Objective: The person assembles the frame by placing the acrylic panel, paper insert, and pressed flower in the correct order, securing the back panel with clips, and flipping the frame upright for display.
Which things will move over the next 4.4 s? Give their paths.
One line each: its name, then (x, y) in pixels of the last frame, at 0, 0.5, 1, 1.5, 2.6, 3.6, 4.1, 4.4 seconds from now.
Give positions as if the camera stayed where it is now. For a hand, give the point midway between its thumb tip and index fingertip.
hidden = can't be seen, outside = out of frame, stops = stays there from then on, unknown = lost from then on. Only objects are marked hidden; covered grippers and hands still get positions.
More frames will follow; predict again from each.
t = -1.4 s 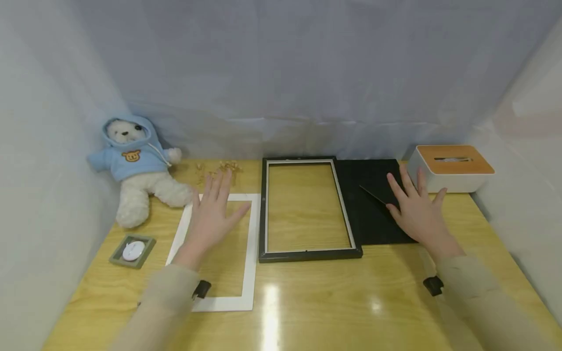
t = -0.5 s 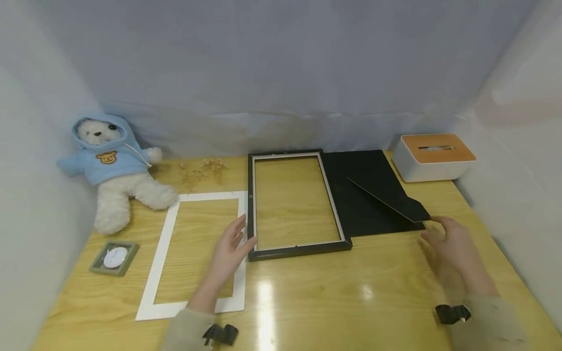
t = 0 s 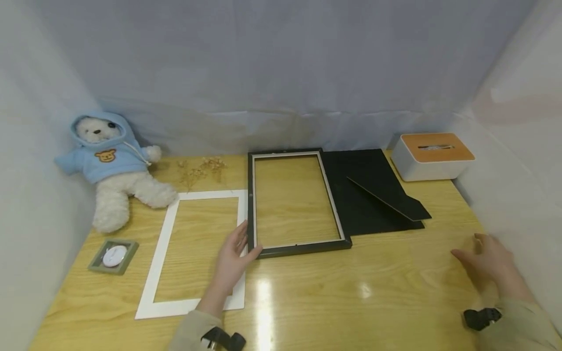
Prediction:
clear acrylic panel: (457, 277) (457, 277) (459, 277) (461, 276) (467, 278) (415, 232) (362, 200) (340, 197)
right hand: (453, 237) (457, 244) (464, 247) (463, 244) (477, 237) (432, 197) (388, 178) (365, 167)

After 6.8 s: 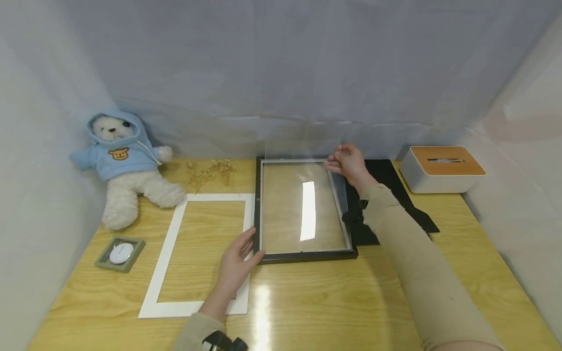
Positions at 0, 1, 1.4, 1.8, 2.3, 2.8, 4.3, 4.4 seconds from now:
right hand: (327, 152) (326, 174) (327, 176) (325, 176) (323, 178) (324, 184) (325, 199) (326, 201)

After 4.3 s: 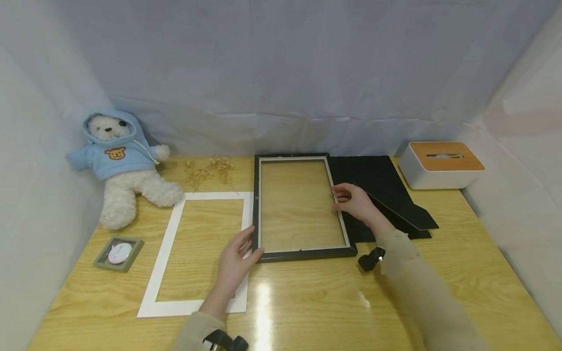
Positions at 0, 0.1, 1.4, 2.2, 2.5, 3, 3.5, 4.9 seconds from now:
left hand: (253, 235) (253, 236) (252, 236) (251, 234) (244, 230) (190, 226) (158, 241) (161, 250)
right hand: (323, 196) (324, 198) (336, 231) stops

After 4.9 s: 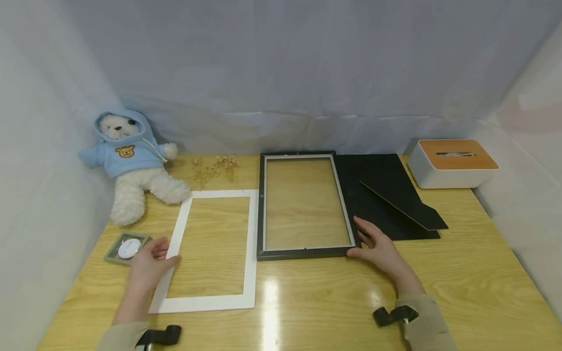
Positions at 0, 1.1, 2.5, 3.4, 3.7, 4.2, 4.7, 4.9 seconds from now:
white paper mat insert: (208, 247) (206, 251) (227, 248) (275, 214) (291, 205) (302, 199) stops
left hand: (169, 246) (167, 245) (180, 242) (228, 214) (243, 204) (257, 196) (260, 197) (261, 199)

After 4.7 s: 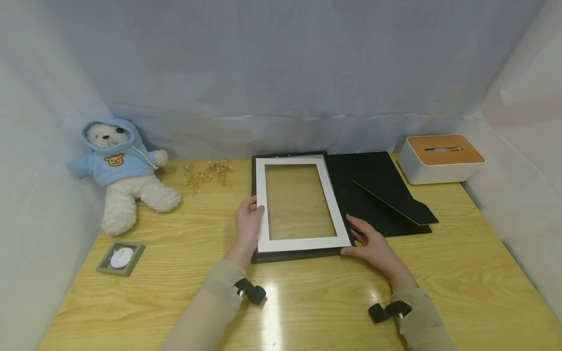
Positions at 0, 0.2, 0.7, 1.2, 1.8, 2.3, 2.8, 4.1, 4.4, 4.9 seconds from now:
left hand: (253, 200) (254, 202) (254, 205) (254, 208) (248, 218) (249, 219) (248, 219) (187, 178) (188, 181) (194, 185)

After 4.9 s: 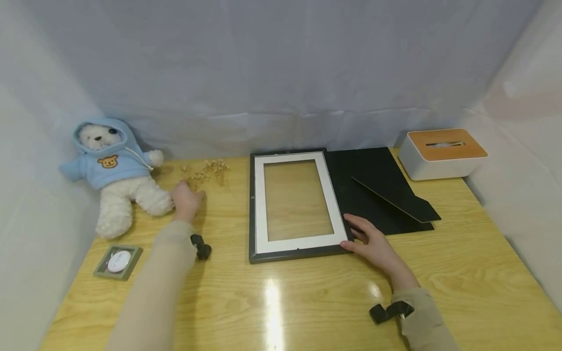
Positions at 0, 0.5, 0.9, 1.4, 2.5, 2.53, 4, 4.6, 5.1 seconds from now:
dried flower sprig: (194, 177) (195, 178) (199, 176) (200, 174) (210, 162) (213, 161) (305, 177) (309, 185) (307, 187)
left hand: (191, 185) (194, 184) (190, 185) (190, 185) (207, 176) (209, 176) (291, 188) (293, 198) (282, 188)

